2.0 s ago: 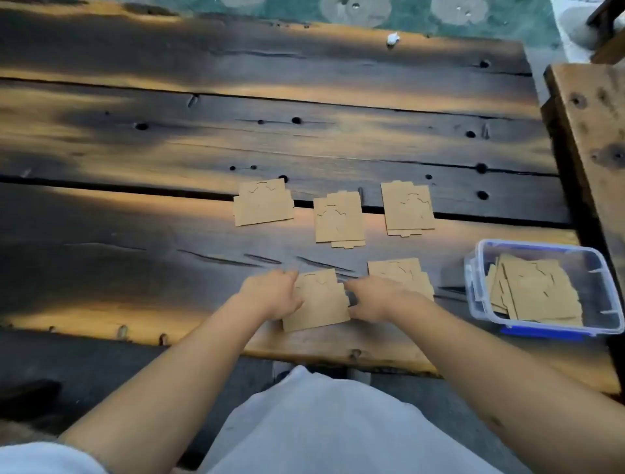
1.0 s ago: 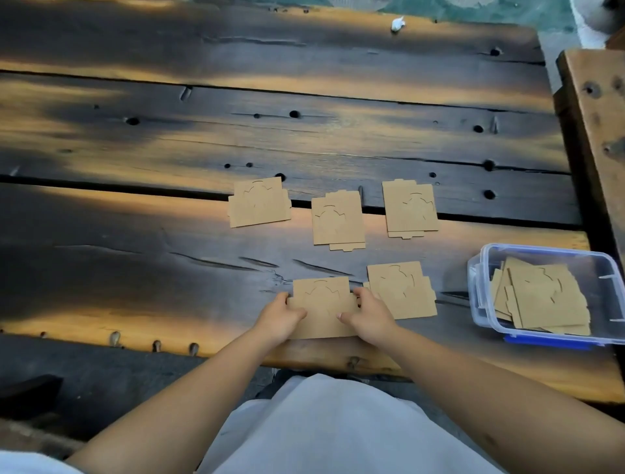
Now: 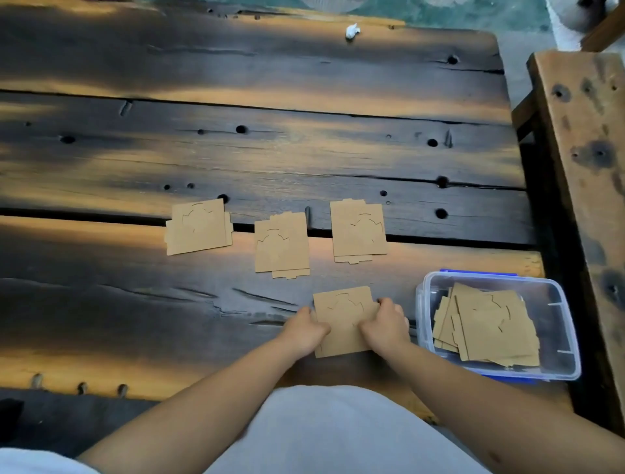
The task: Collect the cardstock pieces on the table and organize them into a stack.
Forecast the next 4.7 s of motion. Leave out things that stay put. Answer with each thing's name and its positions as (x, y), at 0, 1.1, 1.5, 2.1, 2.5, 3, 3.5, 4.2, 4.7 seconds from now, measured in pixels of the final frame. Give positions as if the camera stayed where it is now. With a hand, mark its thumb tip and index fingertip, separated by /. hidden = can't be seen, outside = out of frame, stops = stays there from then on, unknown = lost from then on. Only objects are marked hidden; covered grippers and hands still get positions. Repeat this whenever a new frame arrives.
brown cardstock pieces: (344, 321) (314, 333) (295, 316) (284, 277) (295, 251) (284, 244) (308, 256) (354, 231) (329, 239)
brown cardstock pieces: (281, 244) (281, 244) (281, 244) (281, 244) (281, 244) (294, 279) hidden hidden hidden
brown cardstock pieces: (358, 231) (358, 231) (358, 231) (358, 231) (358, 231) (358, 231) (358, 231) (358, 261) hidden
left hand: (326, 325)/(318, 315) (286, 335)/(287, 324) (264, 318)/(264, 306) (257, 273)/(256, 262) (270, 251)/(267, 238) (267, 247)/(257, 236) (295, 258)/(284, 242) (338, 234)/(329, 220) (313, 242)/(305, 229)
right hand: (364, 320)/(377, 301) (335, 330)/(341, 323) (318, 315)/(325, 299) (305, 276)/(314, 261) (313, 251)/(324, 237) (301, 246)/(312, 232) (318, 260)/(337, 243) (364, 234)/(381, 221) (338, 244)/(354, 231)

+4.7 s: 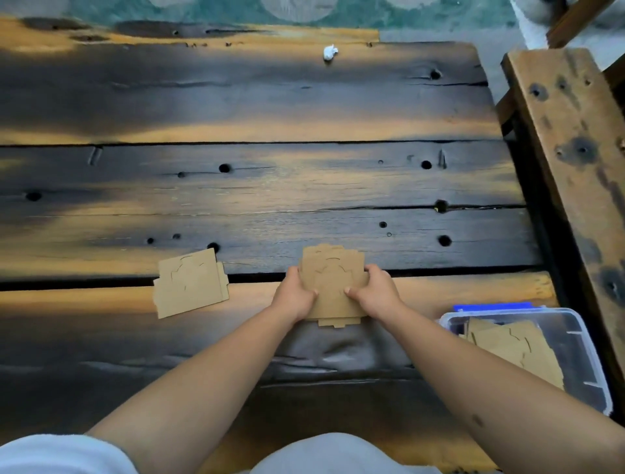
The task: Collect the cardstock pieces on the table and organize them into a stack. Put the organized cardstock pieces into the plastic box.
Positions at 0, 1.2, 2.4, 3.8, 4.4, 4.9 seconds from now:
brown cardstock pieces: (333, 283) (192, 285) (263, 381) (279, 425) (284, 407) (284, 410)
left hand: (317, 289)/(306, 274) (172, 291)/(161, 281) (241, 392)/(231, 377) (257, 424)/(255, 398) (254, 420)/(261, 398) (254, 423)/(257, 405)
right hand: (344, 289)/(359, 271) (199, 284)/(220, 265) (282, 393)/(291, 365) (309, 426)/(311, 422) (362, 389)/(358, 407) (261, 371)/(255, 364)

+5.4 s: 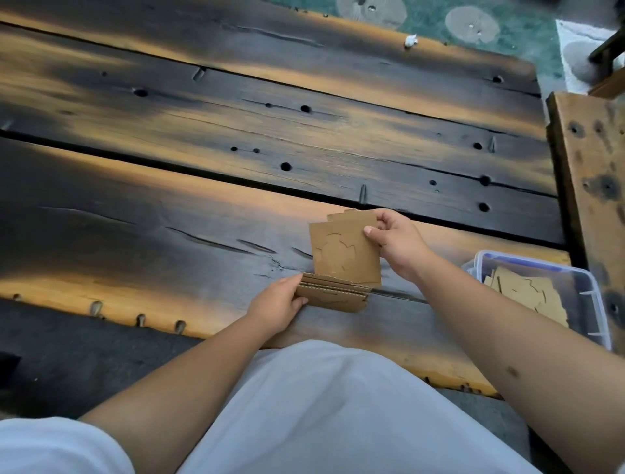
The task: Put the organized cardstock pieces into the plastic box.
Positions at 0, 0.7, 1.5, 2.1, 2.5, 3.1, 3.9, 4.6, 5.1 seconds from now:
brown cardstock pieces: (332, 293) (329, 288) (331, 295) (327, 289) (327, 288) (329, 286) (319, 285) (316, 287) (326, 287)
right hand: (365, 229)/(360, 221) (367, 277)/(359, 270) (366, 306)/(353, 286) (353, 300)/(362, 296) (351, 286)/(351, 282) (365, 281)/(368, 265) (336, 265)/(326, 265) (321, 297)/(314, 257) (348, 307)/(358, 264)

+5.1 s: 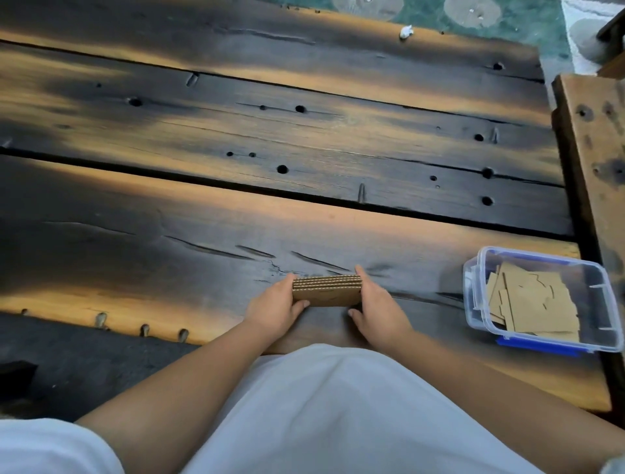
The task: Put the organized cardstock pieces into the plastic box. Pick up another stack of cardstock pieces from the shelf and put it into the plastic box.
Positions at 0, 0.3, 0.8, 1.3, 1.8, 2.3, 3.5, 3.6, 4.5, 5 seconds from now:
brown cardstock pieces: (327, 290) (326, 288) (333, 280) (325, 271) (333, 271) (434, 284) (535, 301) (535, 300) (551, 306) (551, 306)
left hand: (309, 298)/(299, 285) (308, 294)/(295, 283) (315, 287)/(308, 270) (302, 274)/(296, 265) (312, 271)/(306, 264) (414, 281)/(402, 272) (514, 299)/(501, 283) (512, 301)/(498, 282) (520, 302)/(499, 243) (467, 316)/(439, 249)
right hand: (350, 310)/(359, 266) (351, 294)/(359, 284) (357, 285)/(360, 272) (348, 278)/(353, 268) (353, 282)/(362, 275) (456, 296)/(463, 287) (557, 306)/(566, 293) (561, 307)/(567, 296) (531, 310)/(541, 261) (489, 317)/(505, 252)

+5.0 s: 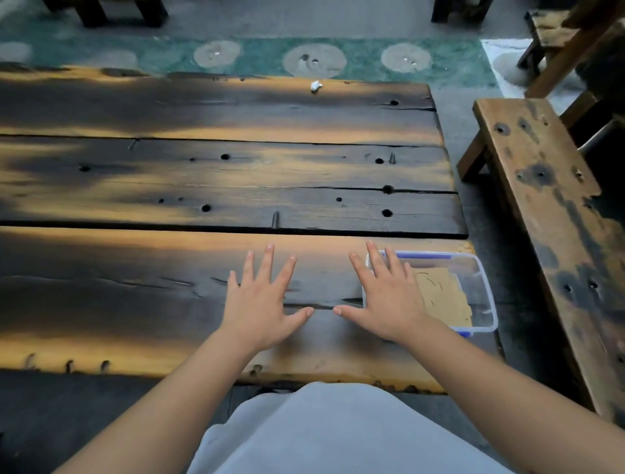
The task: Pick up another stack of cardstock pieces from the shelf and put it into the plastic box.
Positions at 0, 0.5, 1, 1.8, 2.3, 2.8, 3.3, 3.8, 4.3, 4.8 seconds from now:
left hand: (312, 306)/(291, 253) (287, 304)/(273, 249) (353, 330)/(362, 274) outside outside unknown
right hand: (334, 305)/(353, 249) (311, 310)/(339, 253) (370, 342)/(418, 306) outside outside unknown

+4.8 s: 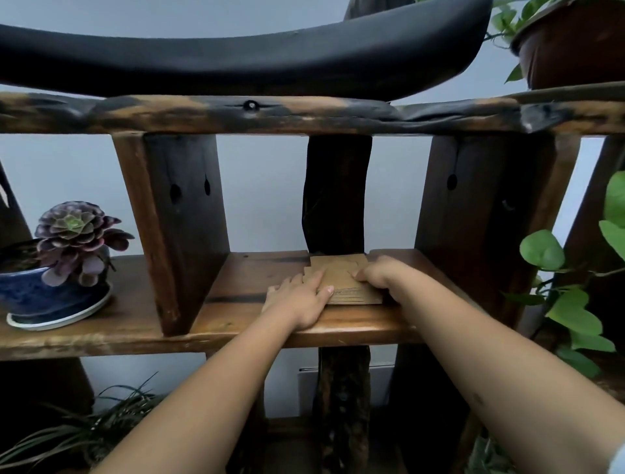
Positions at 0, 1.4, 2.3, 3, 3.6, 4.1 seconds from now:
stack of brown cardstock: (342, 279) (333, 260) (331, 261) (333, 266) (335, 369) outside
left hand: (331, 285)/(322, 267) (318, 261)/(304, 238) (313, 267)/(299, 246) (313, 273)/(301, 259) (314, 400)/(291, 350) outside
right hand: (350, 273)/(373, 267) (339, 277)/(362, 237) (344, 274)/(358, 249) (348, 279)/(359, 259) (361, 387)/(369, 347) outside

